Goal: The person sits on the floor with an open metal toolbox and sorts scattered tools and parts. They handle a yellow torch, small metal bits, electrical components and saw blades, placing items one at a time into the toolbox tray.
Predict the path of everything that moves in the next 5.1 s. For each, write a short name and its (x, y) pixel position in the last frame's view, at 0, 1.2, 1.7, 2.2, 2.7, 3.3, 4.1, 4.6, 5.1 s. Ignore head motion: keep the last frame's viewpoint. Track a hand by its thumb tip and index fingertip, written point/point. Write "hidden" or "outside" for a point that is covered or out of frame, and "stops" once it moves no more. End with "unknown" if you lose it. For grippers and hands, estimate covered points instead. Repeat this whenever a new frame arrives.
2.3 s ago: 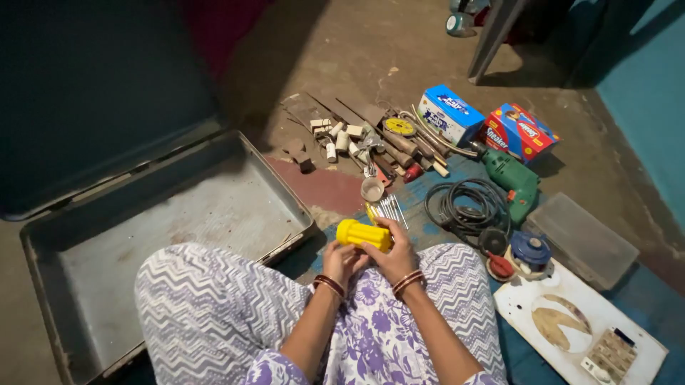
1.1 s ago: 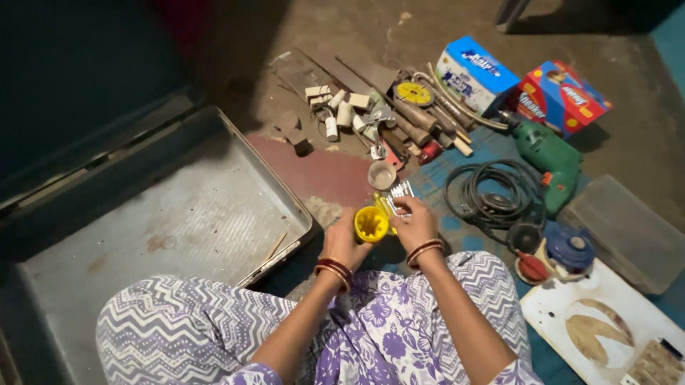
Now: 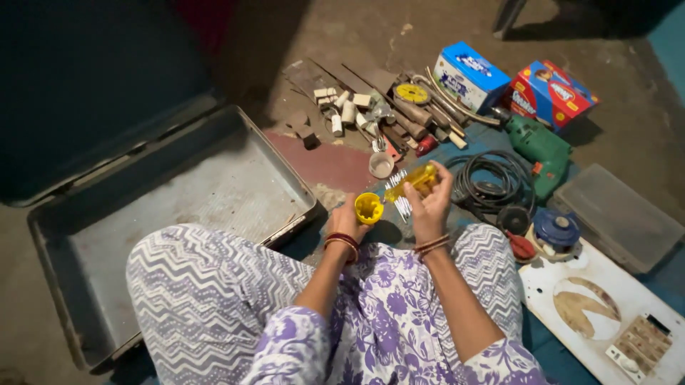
translucent amber screwdriver handle: (414, 180) (365, 204) (360, 202) (365, 205) stops
metal screwdriver bit: hidden hidden hidden hidden hidden hidden (402, 206) (413, 193) (411, 194)
left hand: (371, 223)/(357, 199) (368, 224)/(356, 202) (365, 224)/(352, 200) (353, 211)/(339, 176) (408, 219)/(406, 207) (399, 216)/(396, 212) (400, 219)/(400, 212) (419, 197)/(416, 184) (385, 209)/(380, 201)
right hand: (406, 184)/(428, 163) (362, 208)/(366, 192) (377, 196)/(377, 190) (415, 187)/(415, 183) (420, 194)/(417, 191) (405, 212)/(403, 209) (409, 219)/(406, 213) (421, 187)/(426, 183) (432, 178)/(439, 163)

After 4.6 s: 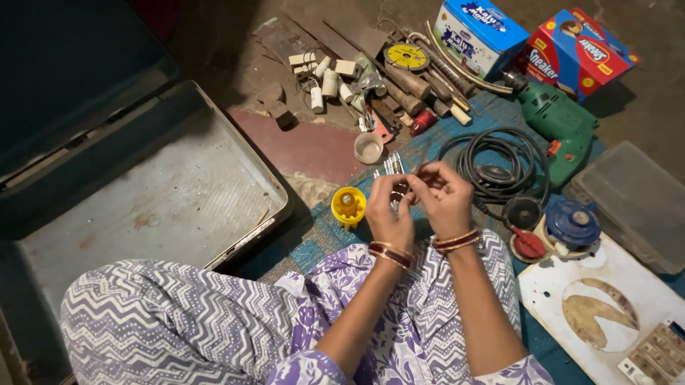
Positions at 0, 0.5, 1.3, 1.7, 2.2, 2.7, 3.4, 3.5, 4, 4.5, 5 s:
metal screwdriver bit: (402, 187) (400, 190) (378, 196) (355, 207) hidden hidden hidden hidden hidden hidden hidden
metal bit with socket head: hidden hidden hidden hidden hidden hidden (402, 178) (404, 177) (405, 174) (428, 156) (418, 179)
left hand: (409, 192)/(405, 177) (369, 208)/(363, 198) (345, 218)/(341, 209) (346, 226)/(342, 212) (345, 228)/(341, 216) (380, 222)/(380, 211) (405, 185)/(403, 174) (405, 187)/(405, 174) (407, 190)/(404, 176) (421, 181)/(421, 167) (396, 201)/(407, 190)
right hand: (412, 178)/(418, 173) (424, 171)/(434, 151) (393, 177)/(405, 170) (366, 192)/(370, 186) (357, 205)/(357, 198) (431, 170)/(432, 164) (412, 175)/(409, 171) (410, 176)/(409, 171) (406, 186)/(406, 179) (437, 157)/(435, 148) (431, 161)/(432, 137)

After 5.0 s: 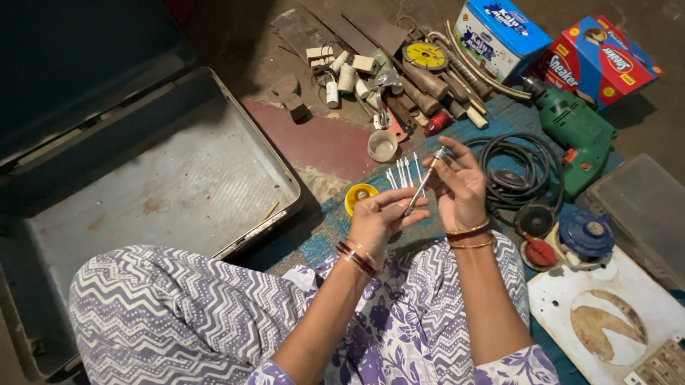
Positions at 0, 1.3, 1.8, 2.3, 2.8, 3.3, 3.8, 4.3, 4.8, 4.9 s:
metal bit with socket head: (425, 182) (374, 188) (371, 192) stops
metal screwdriver bit: hidden hidden hidden hidden hidden (420, 188) (423, 168) (442, 158) (404, 172) (399, 169)
left hand: (402, 203)/(414, 193) (362, 211)/(354, 191) (358, 210)/(355, 186) (369, 207)/(359, 184) (431, 199)/(433, 183) (416, 172)/(419, 178) (426, 177)/(422, 162) (427, 179)/(432, 168) (367, 195)/(386, 189) (358, 197)/(377, 189)
right hand: (440, 165)/(442, 140) (376, 180)/(377, 163) (369, 198)/(363, 186) (391, 182)/(385, 172) (457, 167)/(454, 161) (429, 177)/(424, 173) (429, 176)/(427, 167) (447, 166)/(439, 160) (419, 167)/(412, 151) (412, 164)/(407, 145)

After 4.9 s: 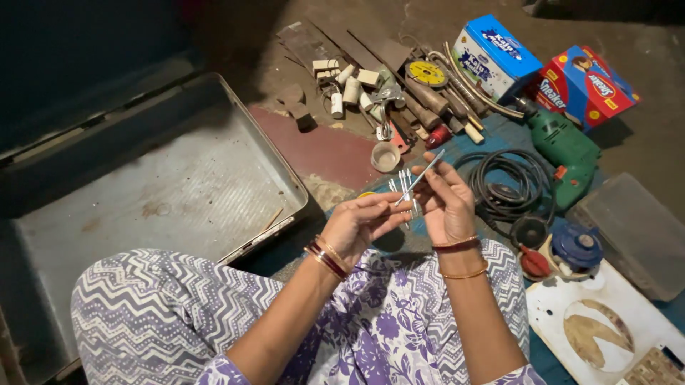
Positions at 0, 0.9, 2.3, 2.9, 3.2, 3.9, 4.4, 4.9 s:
metal screwdriver bit: (421, 176) (391, 176) (380, 195) hidden hidden hidden hidden hidden
metal screwdriver bit: hidden hidden hidden hidden hidden hidden (421, 194) (459, 165)
left hand: (381, 202)/(399, 195) (365, 206)/(361, 191) (372, 211)/(365, 196) (388, 207)/(388, 201) (437, 218)/(439, 205) (417, 205)/(422, 190) (421, 209)/(424, 192) (456, 191)/(457, 164)
right hand: (433, 172)/(428, 154) (406, 166)/(414, 149) (387, 190)/(384, 183) (446, 172)/(441, 168) (448, 176)/(444, 172) (423, 190)/(422, 185) (423, 190)/(422, 194) (466, 168)/(462, 166)

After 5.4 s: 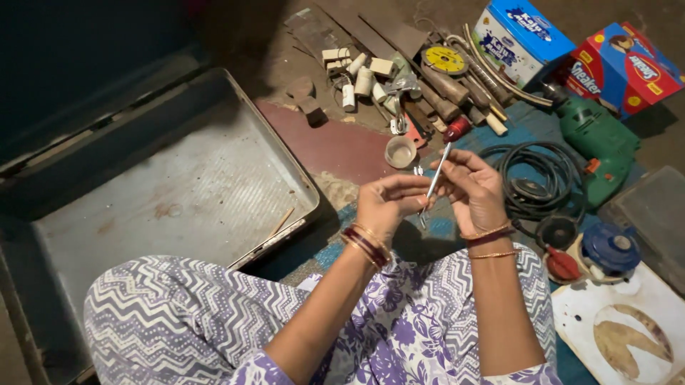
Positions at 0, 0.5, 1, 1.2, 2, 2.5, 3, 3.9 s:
metal screwdriver bit: (439, 170) (401, 175) (378, 180) (373, 187) (354, 204) hidden hidden hidden
left hand: (424, 199)/(427, 179) (374, 207)/(376, 196) (360, 205)/(360, 196) (357, 206)/(357, 196) (360, 210)/(359, 200) (357, 204)/(356, 195) (404, 202)/(406, 197) (427, 209)/(430, 186)
right hand: (449, 166)/(447, 154) (410, 164)/(423, 140) (383, 172)/(395, 152) (376, 176)/(385, 158) (360, 202)/(358, 194) (383, 188)/(382, 182) (456, 168)/(455, 164) (432, 190)/(428, 185)

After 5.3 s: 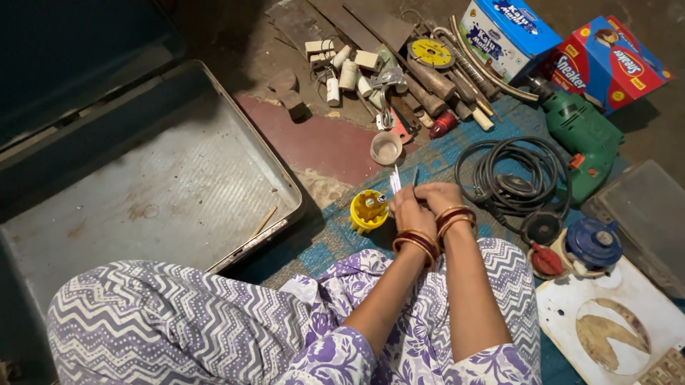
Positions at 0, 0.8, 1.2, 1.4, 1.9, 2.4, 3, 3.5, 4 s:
metal screwdriver bit: (415, 180) (445, 176) (423, 174) (415, 177) (398, 170) (387, 169) (378, 175) (365, 191) (345, 203)
left hand: (418, 206)/(412, 183) (435, 184)/(441, 166) (409, 198)/(414, 178) (397, 204)/(404, 180) (363, 201)/(365, 189) (348, 197)/(348, 186) (346, 197)/(343, 187) (352, 204)/(347, 195) (354, 203)/(348, 195)
right hand: (418, 191)/(416, 190) (454, 170)/(460, 142) (427, 175)/(439, 143) (427, 164)/(433, 143) (421, 154)/(426, 137) (419, 150)/(415, 137) (404, 159)/(410, 146) (370, 180)/(372, 167) (352, 200)/(350, 191)

